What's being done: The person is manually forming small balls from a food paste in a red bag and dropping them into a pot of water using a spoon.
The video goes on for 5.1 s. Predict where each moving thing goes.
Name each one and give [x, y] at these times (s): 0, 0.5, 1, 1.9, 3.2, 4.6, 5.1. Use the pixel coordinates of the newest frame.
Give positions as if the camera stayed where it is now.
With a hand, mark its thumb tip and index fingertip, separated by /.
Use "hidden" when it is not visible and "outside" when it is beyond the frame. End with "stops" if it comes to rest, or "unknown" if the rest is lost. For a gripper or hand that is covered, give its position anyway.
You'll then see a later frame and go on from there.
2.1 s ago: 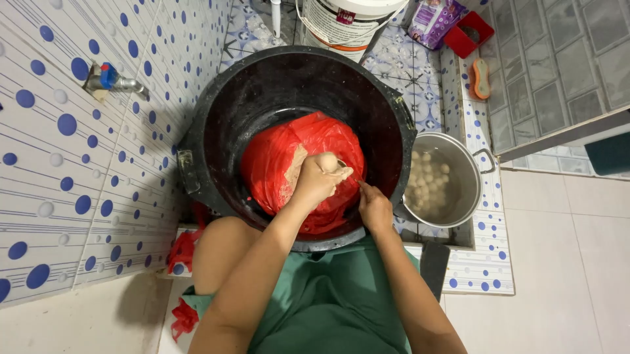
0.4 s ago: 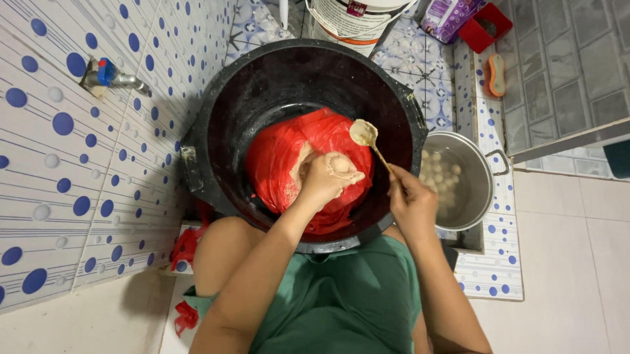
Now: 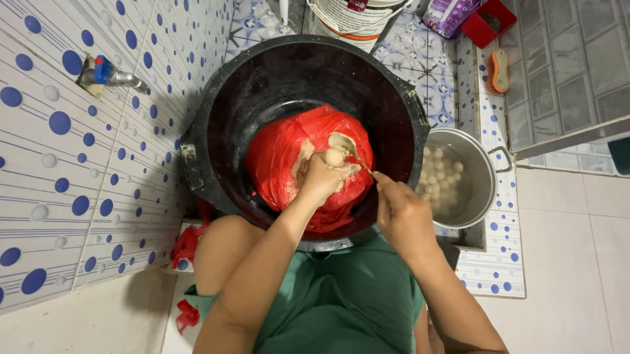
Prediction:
gold metal spoon: [358, 159] [363, 182] [442, 184] [359, 190] hidden [364, 161] [364, 161]
beige paste ball: [334, 157] [345, 168] [435, 171] hidden hidden hidden hidden
left hand: [357, 166]/[351, 168] [342, 173]/[340, 170] [344, 174]/[345, 170] [350, 153]/[331, 158] [294, 139]/[321, 151] [356, 169]/[347, 167] [359, 154]/[350, 162]
right hand: [383, 186]/[375, 176] [383, 200]/[376, 196] [448, 198]/[447, 196] [374, 210]/[366, 204] [366, 233]/[355, 218] [376, 179]/[372, 170] [376, 178]/[371, 169]

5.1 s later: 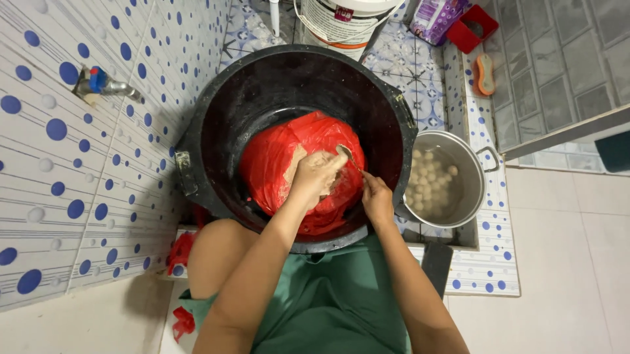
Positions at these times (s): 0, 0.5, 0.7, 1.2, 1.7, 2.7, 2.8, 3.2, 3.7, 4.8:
gold metal spoon: [354, 164] [354, 164] [355, 164] [353, 163] [354, 163] [354, 165] [354, 165] [366, 156] [358, 161] [432, 191]
left hand: [347, 157]/[339, 165] [356, 169]/[336, 171] [347, 153]/[342, 165] [344, 171]/[338, 168] [353, 173]/[343, 155] [350, 172]/[340, 171] [350, 172]/[338, 170] [352, 163]/[344, 163] [343, 169]/[337, 170] [338, 179]/[332, 177]
right hand: [367, 181]/[362, 172] [365, 181]/[361, 172] [366, 180]/[362, 171] [367, 180]/[362, 171] [367, 180]/[362, 171] [367, 182]/[361, 172] [366, 182]/[361, 173] [378, 180]/[374, 170] [384, 190]/[375, 178] [440, 204]/[438, 200]

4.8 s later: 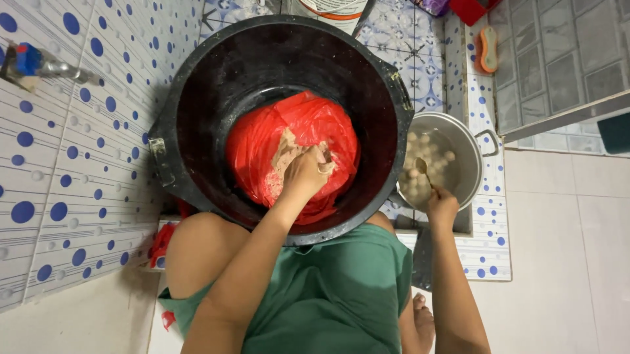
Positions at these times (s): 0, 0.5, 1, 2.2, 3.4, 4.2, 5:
gold metal spoon: [427, 176] [410, 153] [348, 145] [355, 144] stops
left hand: [327, 166]/[321, 163] [317, 151]/[311, 142] [311, 170]/[311, 170] [307, 187]/[310, 184] [304, 131]/[296, 125] [341, 165]/[332, 147] [339, 160]/[329, 145]
right hand: [435, 189]/[433, 185] [418, 175]/[417, 165] [362, 163]/[358, 156] [368, 165]/[364, 157] stops

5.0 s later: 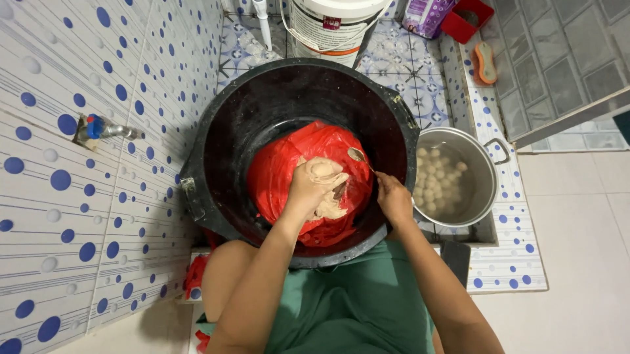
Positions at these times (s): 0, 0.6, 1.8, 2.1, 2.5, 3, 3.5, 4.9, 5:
gold metal spoon: [366, 163] [365, 164] [364, 163] [370, 157] [359, 150] [338, 157] [360, 181] [452, 180] [460, 172]
beige paste ball: hidden hidden [315, 166] [316, 162] [317, 158] [314, 157] [341, 166] hidden hidden
left hand: [350, 179]/[339, 167] [347, 167]/[340, 168] [340, 176]/[334, 174] [319, 154]/[325, 173] [345, 166]/[333, 151] [329, 163]/[328, 166] [326, 175]/[327, 174] [328, 173]/[323, 176] [328, 173]/[322, 177]
right hand: [380, 181]/[375, 173] [381, 181]/[376, 173] [380, 180]/[375, 173] [386, 175]/[381, 168] [383, 172]/[376, 163] [366, 183]/[356, 174] [380, 194]/[374, 192] [459, 191]/[455, 188] [459, 188]/[458, 187]

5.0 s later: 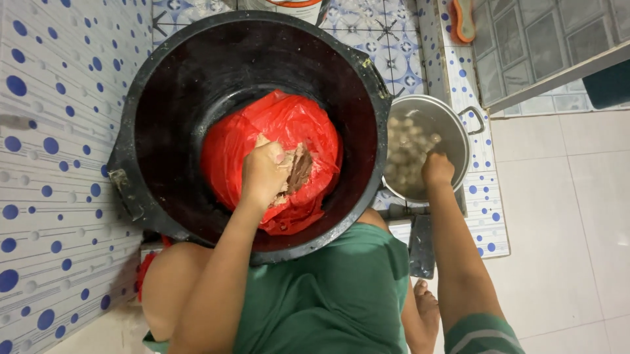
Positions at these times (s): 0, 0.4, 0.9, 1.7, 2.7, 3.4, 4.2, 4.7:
gold metal spoon: [433, 146] [455, 133] [500, 107] [400, 148] [304, 176] [310, 158] [328, 143] [327, 145]
left hand: [288, 161]/[281, 164] [286, 161]/[280, 166] [284, 155]/[268, 168] [289, 156]/[278, 162] [216, 122]/[249, 144] [242, 129]/[256, 139] [290, 137]/[292, 152] [304, 164]/[292, 171]
right hand: [432, 162]/[431, 161] [436, 174]/[436, 176] [505, 150]/[508, 132] [420, 172]/[413, 162] [331, 197]/[323, 185] [339, 188]/[327, 174] [345, 164]/[340, 157] [343, 164]/[338, 157]

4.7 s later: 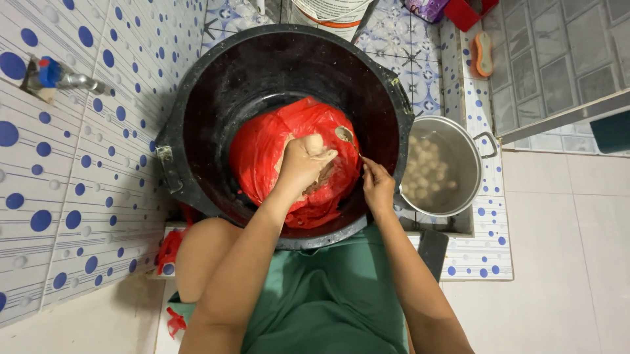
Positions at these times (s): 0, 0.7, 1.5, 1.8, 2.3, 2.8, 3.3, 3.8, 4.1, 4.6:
gold metal spoon: [353, 146] [354, 145] [355, 145] [355, 145] [354, 146] [366, 138] [350, 139] [351, 141] [347, 141] [342, 167]
beige paste ball: [314, 144] [312, 143] [310, 143] [311, 143] [311, 142] [317, 146] [316, 145] [320, 148] [316, 146] [322, 155]
left hand: [337, 154]/[326, 158] [337, 154]/[331, 154] [329, 152]/[327, 149] [323, 127]/[325, 152] [330, 151]/[328, 154] [344, 155]/[334, 138] [332, 147]/[326, 162] [346, 162]/[337, 146] [342, 159]/[333, 162] [321, 164]/[319, 163]
right hand: [366, 165]/[362, 158] [368, 165]/[363, 158] [367, 165]/[363, 158] [367, 166]/[363, 158] [366, 165]/[363, 159] [381, 162]/[377, 153] [376, 166]/[366, 157] [376, 168]/[370, 159] [374, 171]/[366, 162] [363, 184]/[354, 180]

